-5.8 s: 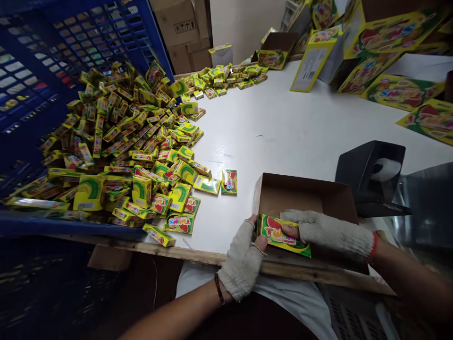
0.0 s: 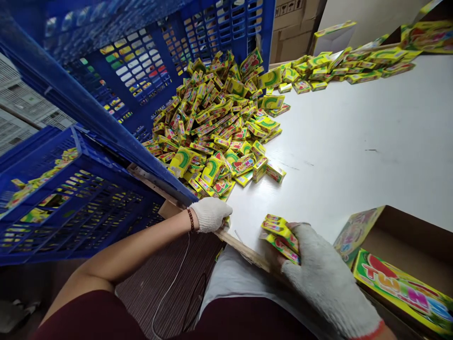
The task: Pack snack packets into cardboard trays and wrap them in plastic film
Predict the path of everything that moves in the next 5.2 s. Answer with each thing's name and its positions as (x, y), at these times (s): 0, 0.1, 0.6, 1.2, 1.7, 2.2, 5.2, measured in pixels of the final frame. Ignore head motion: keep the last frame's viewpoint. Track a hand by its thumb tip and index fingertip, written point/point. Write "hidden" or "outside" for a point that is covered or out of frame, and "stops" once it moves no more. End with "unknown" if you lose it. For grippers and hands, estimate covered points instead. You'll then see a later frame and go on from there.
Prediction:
brown cardboard tray: (403, 269) (403, 269) (403, 269) (403, 269) (403, 269) outside outside
second stack of yellow-green snack packets: (281, 238) (270, 236) (273, 226) (266, 229) (276, 240) outside (419, 263)
left hand: (221, 218)/(224, 217) (230, 208)/(232, 204) (262, 200)/(261, 190) (259, 208)/(254, 194) (251, 194)/(269, 196) (407, 328)/(414, 313) (263, 213)/(269, 186)
right hand: (278, 248)/(277, 229) (279, 251)/(270, 224) (266, 241)/(275, 207) (270, 245)/(272, 207) (274, 257)/(283, 222) outside/(409, 255) (405, 282)/(377, 248)

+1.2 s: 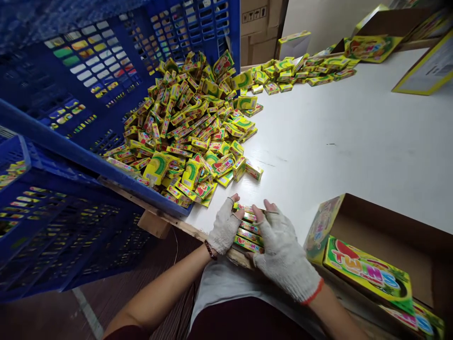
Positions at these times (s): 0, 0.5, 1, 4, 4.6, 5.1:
brown cardboard tray: (386, 264) (386, 264) (441, 295) (432, 275) stops
second stack of yellow-green snack packets: (248, 230) (256, 241) (408, 251) (374, 248) stops
third stack of yellow-green snack packets: hidden hidden hidden (258, 202) (277, 225) (245, 247)
left hand: (241, 209)/(236, 195) (232, 196)/(250, 196) (371, 305)/(374, 290) (245, 213)/(248, 186) (230, 167)/(232, 162) (240, 185)/(238, 182)
right hand: (254, 244)/(252, 207) (257, 257)/(263, 222) (399, 237)/(367, 236) (365, 265)/(342, 236) (306, 230)/(288, 229) (269, 249)/(252, 243)

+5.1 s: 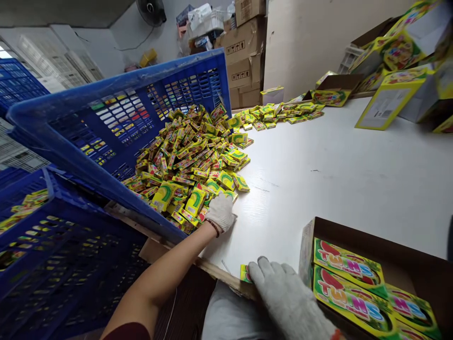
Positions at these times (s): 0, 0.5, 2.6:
third stack of yellow-green snack packets: (246, 274) (258, 249) (314, 249)
left hand: (238, 210)/(236, 207) (238, 228)/(239, 223) unknown
right hand: (270, 275)/(253, 270) (252, 252)/(255, 242) (313, 273)/(311, 226)

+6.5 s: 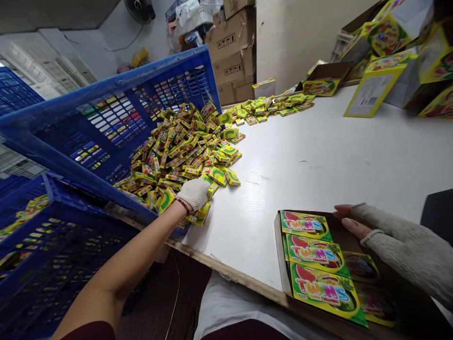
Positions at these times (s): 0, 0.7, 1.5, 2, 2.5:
brown cardboard tray: (340, 269) (340, 269) (334, 267) (327, 268) (330, 271)
left hand: (205, 192)/(205, 192) (220, 187)/(220, 179) (331, 275)/(319, 231) (324, 272)/(319, 233) (323, 272)/(322, 231)

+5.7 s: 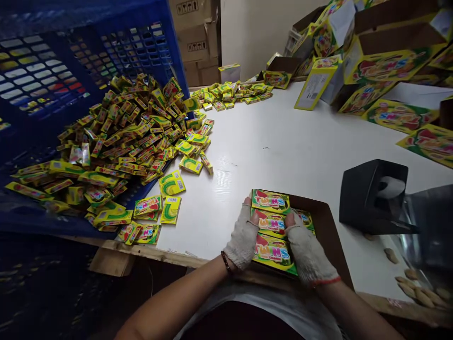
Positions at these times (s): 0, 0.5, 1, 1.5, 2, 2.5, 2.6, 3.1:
fourth stack of yellow-green snack packets: (171, 210) (168, 210) (214, 246) (198, 252) (191, 246) (193, 242) (192, 238) (266, 224)
left hand: (258, 210)/(248, 197) (179, 224)/(178, 212) (223, 254)/(219, 210) (159, 206)/(153, 206) (173, 197)/(175, 185) (187, 219)/(192, 219) (176, 217)/(186, 211) (215, 219)/(220, 211)

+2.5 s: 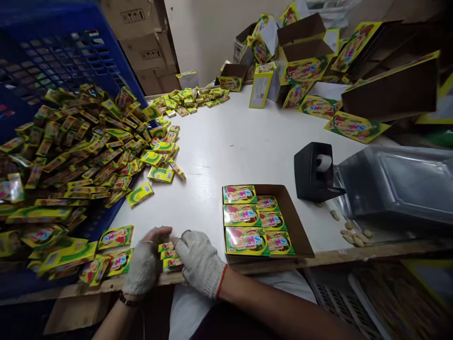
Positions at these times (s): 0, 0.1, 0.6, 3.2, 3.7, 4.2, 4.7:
fourth stack of yellow-green snack packets: (171, 256) (169, 253) (229, 219) (287, 243) stops
yellow-green snack packet: hidden hidden hidden (152, 228) (236, 212) (292, 205) (265, 216)
yellow-green snack packet: hidden hidden hidden (175, 233) (175, 233) (188, 231) (199, 213)
left hand: (161, 233)/(168, 232) (148, 235)/(161, 224) (187, 226)/(193, 215) (152, 235)/(145, 228) (231, 221)/(245, 192) (181, 237)/(191, 213) (199, 212)/(189, 192)
right hand: (181, 264)/(172, 239) (180, 260)/(173, 234) (234, 233)/(221, 204) (256, 205)/(238, 204) (266, 199)/(260, 200) (301, 196)/(294, 202) (275, 221)/(267, 215)

